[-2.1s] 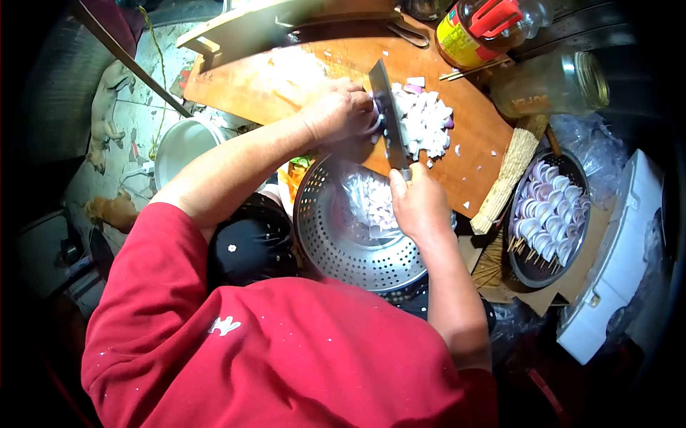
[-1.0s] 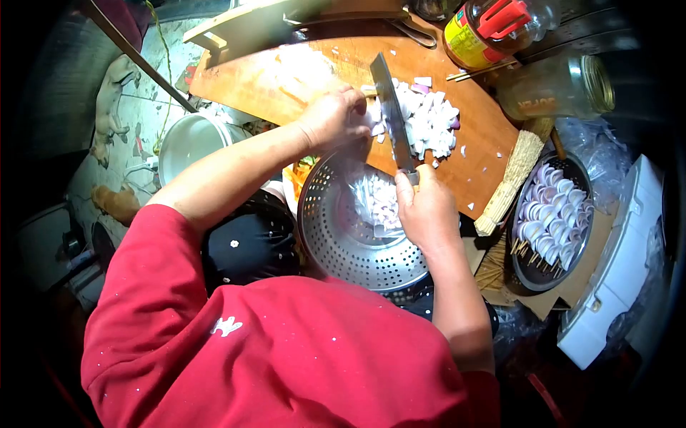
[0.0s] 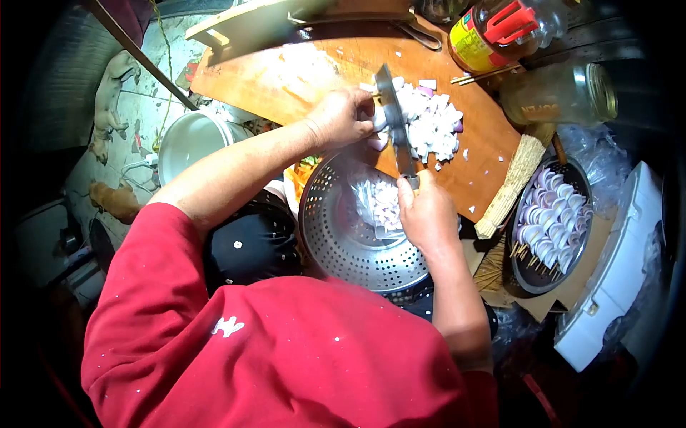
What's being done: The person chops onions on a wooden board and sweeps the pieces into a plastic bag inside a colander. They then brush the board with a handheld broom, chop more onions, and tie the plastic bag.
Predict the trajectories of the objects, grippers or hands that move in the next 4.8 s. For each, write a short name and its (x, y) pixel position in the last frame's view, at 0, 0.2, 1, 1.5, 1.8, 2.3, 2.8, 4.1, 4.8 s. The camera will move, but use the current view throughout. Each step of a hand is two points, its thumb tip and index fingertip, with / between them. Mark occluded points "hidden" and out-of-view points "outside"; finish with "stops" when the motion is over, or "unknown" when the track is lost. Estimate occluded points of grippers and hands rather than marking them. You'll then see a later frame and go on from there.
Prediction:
steel cleaver: (397, 123) (391, 129) (384, 125) (390, 137) (413, 135) (483, 142) (470, 148) (473, 158) (471, 151)
pile of chopped red onion: (432, 123) (432, 123) (432, 123) (432, 123) (432, 123) (438, 131) (449, 137) (449, 147) (448, 144)
left hand: (370, 121)/(365, 111) (372, 121)/(366, 110) (366, 123)/(359, 115) (373, 149)/(372, 126) (383, 143)/(386, 125) (419, 134)/(453, 106) (429, 140)/(447, 113) (427, 148)/(448, 120) (433, 145)/(442, 131)
right hand: (400, 178)/(417, 180) (398, 180)/(415, 182) (389, 185)/(406, 184) (402, 187)/(417, 187) (428, 192)/(439, 196) (465, 199)/(472, 207) (457, 201)/(466, 204) (459, 208)/(464, 216) (454, 200)/(459, 210)

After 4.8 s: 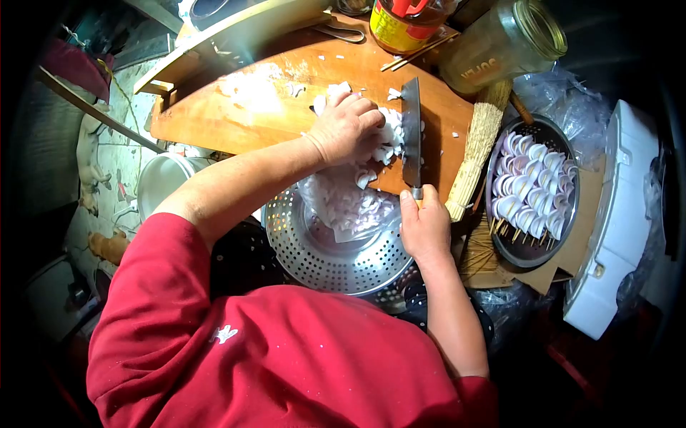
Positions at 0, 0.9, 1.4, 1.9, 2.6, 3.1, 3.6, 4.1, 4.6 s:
steel cleaver: (412, 135) (410, 133) (432, 138) (440, 139) (412, 129) (395, 128) (388, 128) (393, 123) (385, 124)
left hand: (372, 138)/(377, 122) (376, 174)/(381, 125) (374, 156)/(384, 127) (379, 151)/(386, 115) (367, 146)/(373, 115) (366, 147)/(372, 118) (368, 140)/(373, 99) (363, 133)/(364, 102) (361, 133)/(361, 118)
right hand: (403, 189)/(414, 198) (400, 195)/(412, 197) (417, 187)/(424, 194) (424, 189)/(426, 197) (401, 190)/(410, 197) (391, 186)/(404, 190) (386, 185)/(400, 189) (388, 185)/(397, 189) (386, 180)/(399, 185)

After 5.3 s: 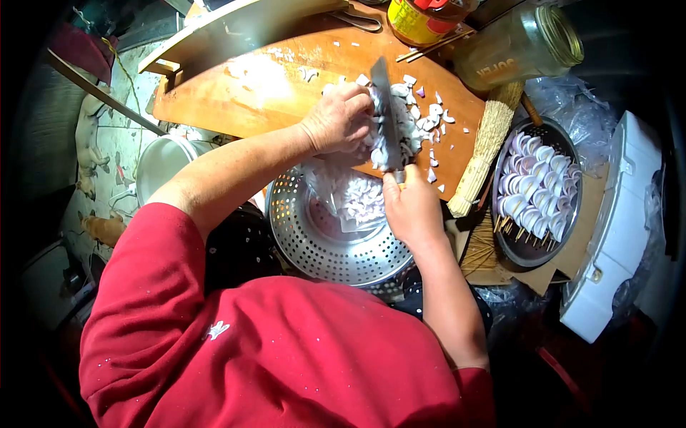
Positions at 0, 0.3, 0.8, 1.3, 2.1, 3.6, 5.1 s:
steel cleaver: (387, 118) (388, 109) (398, 113) (407, 111) (403, 118) (375, 117) (394, 118)
pile of chopped red onion: (399, 123) (401, 119) (382, 116) (372, 121) (383, 121) (395, 117) (379, 120)
left hand: (364, 124)/(369, 109) (361, 122)/(366, 111) (368, 111)/(369, 90) (352, 136)/(361, 95) (372, 124)/(376, 89) (352, 116)/(351, 107) (363, 128)/(366, 85)
right hand: (387, 173)/(401, 178) (388, 173)/(402, 178) (393, 174)/(404, 178) (402, 173)/(412, 178) (400, 170)/(410, 179) (383, 174)/(400, 175) (395, 176)/(410, 181)

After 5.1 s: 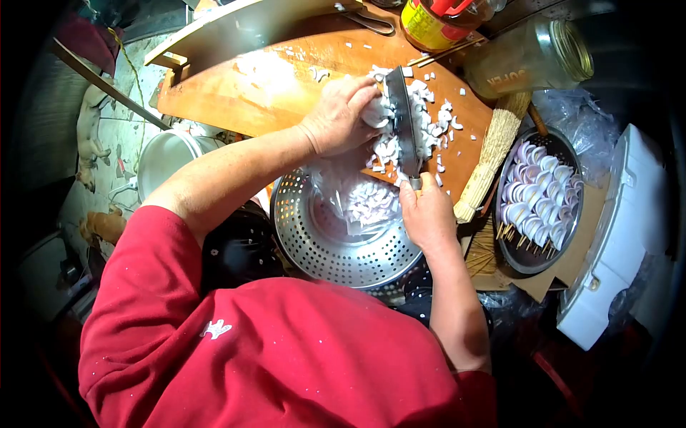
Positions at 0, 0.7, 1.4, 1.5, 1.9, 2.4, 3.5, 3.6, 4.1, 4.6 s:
steel cleaver: (404, 123) (407, 121) (393, 123) (393, 121) (387, 122) (381, 121) (385, 120) (390, 118) (386, 121) (384, 115)
pile of chopped red onion: (389, 124) (382, 123) (405, 123) stops
left hand: (373, 131)/(379, 88) (364, 127)/(369, 104) (369, 129)/(370, 121) (368, 129)/(368, 121) (357, 140)/(365, 119) (353, 125)/(356, 118) (358, 129)/(357, 118) (364, 122)/(360, 112) (365, 121)/(361, 109) (356, 112)/(351, 106)
right hand: (403, 181)/(417, 186) (404, 177)/(415, 185) (392, 182)/(406, 184) (392, 180)/(406, 183) (390, 181)/(403, 187) (388, 180)/(400, 183) (391, 178)/(407, 176) (394, 176)/(409, 176) (391, 180)/(405, 183) (384, 181)/(399, 181)

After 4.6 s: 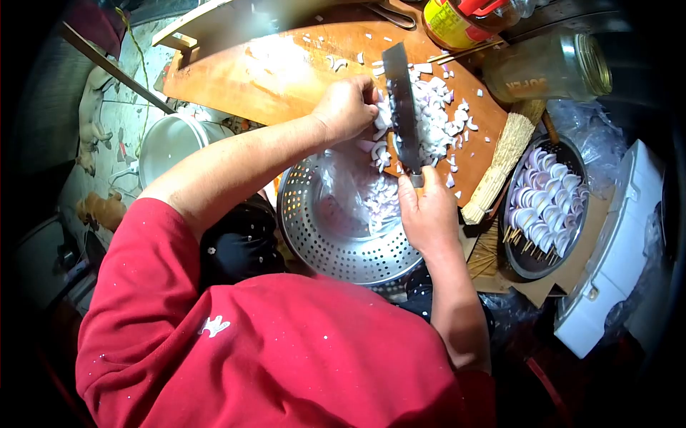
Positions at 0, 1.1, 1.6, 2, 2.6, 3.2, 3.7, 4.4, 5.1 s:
steel cleaver: (403, 110) (383, 121) (408, 115) (405, 117) (395, 121) (382, 123) (381, 124) (405, 121) (478, 131)
left hand: (373, 105)/(368, 99) (352, 194)/(361, 189) (378, 116)/(377, 115) (323, 105)/(321, 97) (362, 111)/(359, 105) (358, 111)/(353, 110) (355, 113)/(348, 111) (336, 64)/(328, 59) (415, 65)/(409, 54)
right hand: (400, 178)/(414, 179) (394, 185)/(411, 184) (409, 179)/(422, 178) (407, 179)/(419, 182) (398, 184)/(412, 186) (387, 185)/(404, 185) (385, 187)/(402, 186) (407, 188)/(423, 188) (466, 181)/(474, 187)

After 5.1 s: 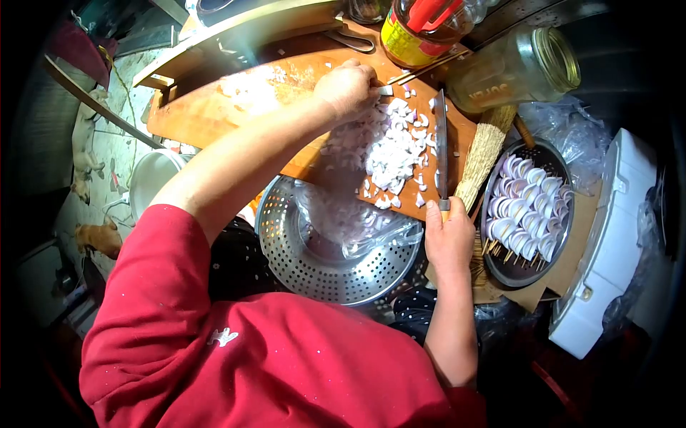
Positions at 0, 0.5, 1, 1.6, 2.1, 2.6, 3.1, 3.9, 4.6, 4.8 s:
steel cleaver: (442, 148) (407, 146) (393, 143) (374, 154) (363, 152) (370, 152) (390, 147) (384, 146) (408, 123) (407, 122)
pile of chopped red onion: (393, 148) (383, 153) (369, 158) (376, 160) (376, 160) (376, 160) (376, 160) (348, 170) (352, 161) (353, 160)
clear plastic bag with onion pieces: (355, 217) (355, 217) (355, 217) (355, 217) (355, 217) (355, 217) (355, 217) (335, 228) stops
left hand: (374, 89)/(369, 78) (377, 118)/(373, 111) (348, 143)/(354, 130) (346, 144)/(346, 136) (339, 152)/(341, 143) (318, 136)/(318, 120) (338, 187)/(352, 167) (360, 304)/(362, 292) (355, 310)/(359, 298) (355, 309)/(359, 297)
right hand: (431, 199)/(442, 204) (407, 208)/(420, 209) (392, 209)/(406, 211) (379, 211)/(394, 212) (369, 212)/(385, 213) (375, 214)/(392, 212) (391, 203)/(407, 202) (386, 201)/(401, 200) (406, 175)/(417, 181) (411, 172)/(418, 181)

